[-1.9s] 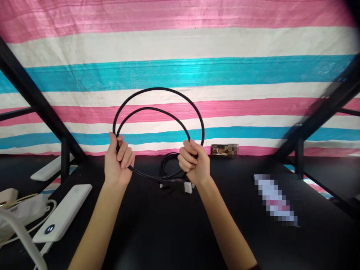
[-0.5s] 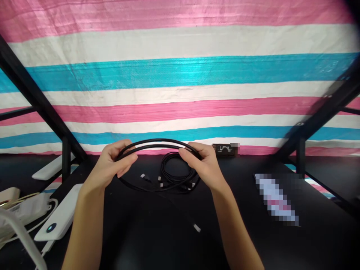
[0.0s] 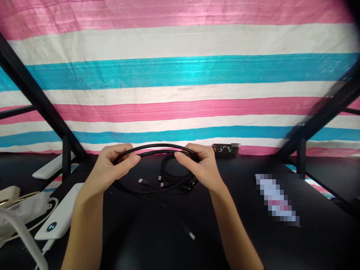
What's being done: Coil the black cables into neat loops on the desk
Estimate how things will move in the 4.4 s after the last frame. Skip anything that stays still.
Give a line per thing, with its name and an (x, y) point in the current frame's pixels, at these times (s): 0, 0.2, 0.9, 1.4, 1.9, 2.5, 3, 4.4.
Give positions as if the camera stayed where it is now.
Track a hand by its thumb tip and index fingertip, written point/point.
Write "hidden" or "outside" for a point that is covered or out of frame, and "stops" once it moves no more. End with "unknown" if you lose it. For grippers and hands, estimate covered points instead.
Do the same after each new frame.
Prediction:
black HDMI cable: (157, 169) (157, 171) (141, 139) (147, 138) (168, 152) (167, 185) (157, 146) (170, 162)
left hand: (140, 155)/(128, 167) (141, 153)/(125, 170) (91, 125)/(92, 148) (109, 133)/(108, 149) (135, 134)/(137, 143) (161, 169)/(165, 171) (132, 138)/(116, 155) (155, 142)/(145, 161)
right hand: (174, 153)/(189, 166) (175, 154)/(182, 164) (228, 134)/(170, 143) (178, 141)/(174, 136) (193, 134)/(188, 138) (166, 169)/(163, 158) (177, 143)/(178, 154) (190, 136)/(188, 139)

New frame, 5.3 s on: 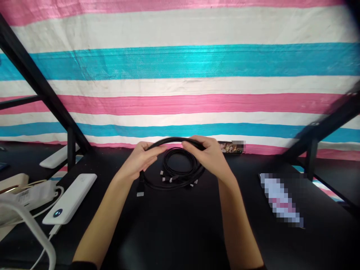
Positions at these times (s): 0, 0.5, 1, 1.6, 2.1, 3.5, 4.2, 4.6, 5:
black HDMI cable: (173, 163) (180, 152) (182, 164) (180, 162) stops
left hand: (168, 148)/(149, 159) (164, 141)/(162, 153) unknown
right hand: (180, 142)/(181, 150) (197, 133)/(196, 138) (192, 155)/(189, 150) (204, 146)/(201, 147) (203, 169)/(202, 167) (203, 170)/(204, 170) stops

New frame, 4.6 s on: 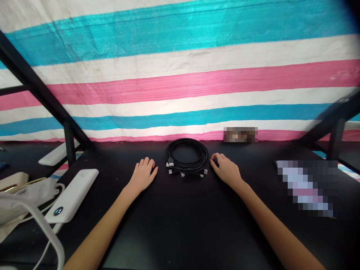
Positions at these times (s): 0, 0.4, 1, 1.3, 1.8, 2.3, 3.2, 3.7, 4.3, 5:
black HDMI cable: (187, 153) (187, 153) (187, 153) (187, 153) (187, 153) (187, 153) (175, 156) (128, 155) (122, 150) (167, 150)
bundle of coiled black cables: (187, 160) (187, 160) (187, 160) (187, 160) (187, 160) (187, 160) (177, 163) (128, 161) stops
left hand: (156, 167)/(153, 169) (156, 167)/(153, 169) (156, 167)/(154, 169) (156, 167)/(154, 169) (157, 167)/(154, 169) (156, 164)/(156, 166) (193, 173)/(181, 167) (141, 167)/(134, 165) (132, 150)/(135, 154) (189, 177)/(184, 171)

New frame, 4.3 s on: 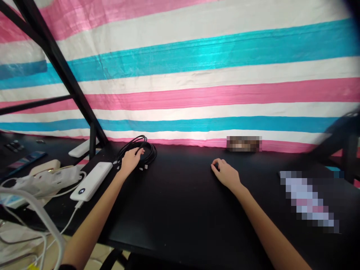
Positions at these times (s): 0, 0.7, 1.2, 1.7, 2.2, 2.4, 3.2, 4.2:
black HDMI cable: (133, 149) (171, 150) (186, 185) (187, 193) (189, 197) (190, 198) (194, 203) (190, 185)
left hand: (142, 149)/(143, 153) (187, 172)/(184, 168) (195, 182)/(194, 177) (169, 172)/(170, 170) (173, 173)/(171, 173) (173, 174)/(170, 175) (178, 176)/(172, 180) unknown
right hand: (213, 165)/(214, 166) (212, 165)/(212, 167) (205, 165)/(205, 169) (202, 173)/(203, 172) (200, 173)/(208, 178) (201, 174)/(203, 172) (200, 172)/(206, 177) (208, 165)/(206, 172)

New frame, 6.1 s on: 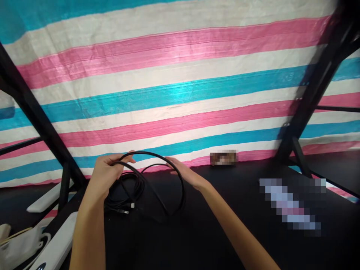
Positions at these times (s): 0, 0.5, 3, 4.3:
black HDMI cable: (153, 184) (131, 188) (177, 159) (175, 173)
left hand: (133, 156)/(134, 159) (113, 153)/(113, 158) unknown
right hand: (168, 162)/(163, 157) (174, 174)/(177, 187) (261, 125)/(256, 128) (213, 144)/(209, 144)

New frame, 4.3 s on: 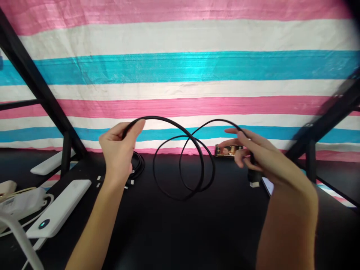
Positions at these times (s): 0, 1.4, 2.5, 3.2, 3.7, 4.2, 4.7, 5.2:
black HDMI cable: (183, 157) (177, 162) (175, 148) (170, 166) (183, 176) (171, 151) (176, 170) (173, 161)
left hand: (143, 121)/(140, 129) (163, 138)/(156, 137) (162, 135)/(143, 151) (163, 139)/(141, 157) (184, 158)/(168, 169) (141, 119)/(131, 146) (175, 140)/(153, 159) (164, 134)/(140, 150)
right hand: (233, 132)/(225, 132) (177, 156)/(172, 154) (201, 133)/(211, 147) (182, 142)/(181, 147) (180, 151)/(179, 155) (201, 128)/(192, 146) (179, 146)/(178, 158) (189, 134)/(178, 138)

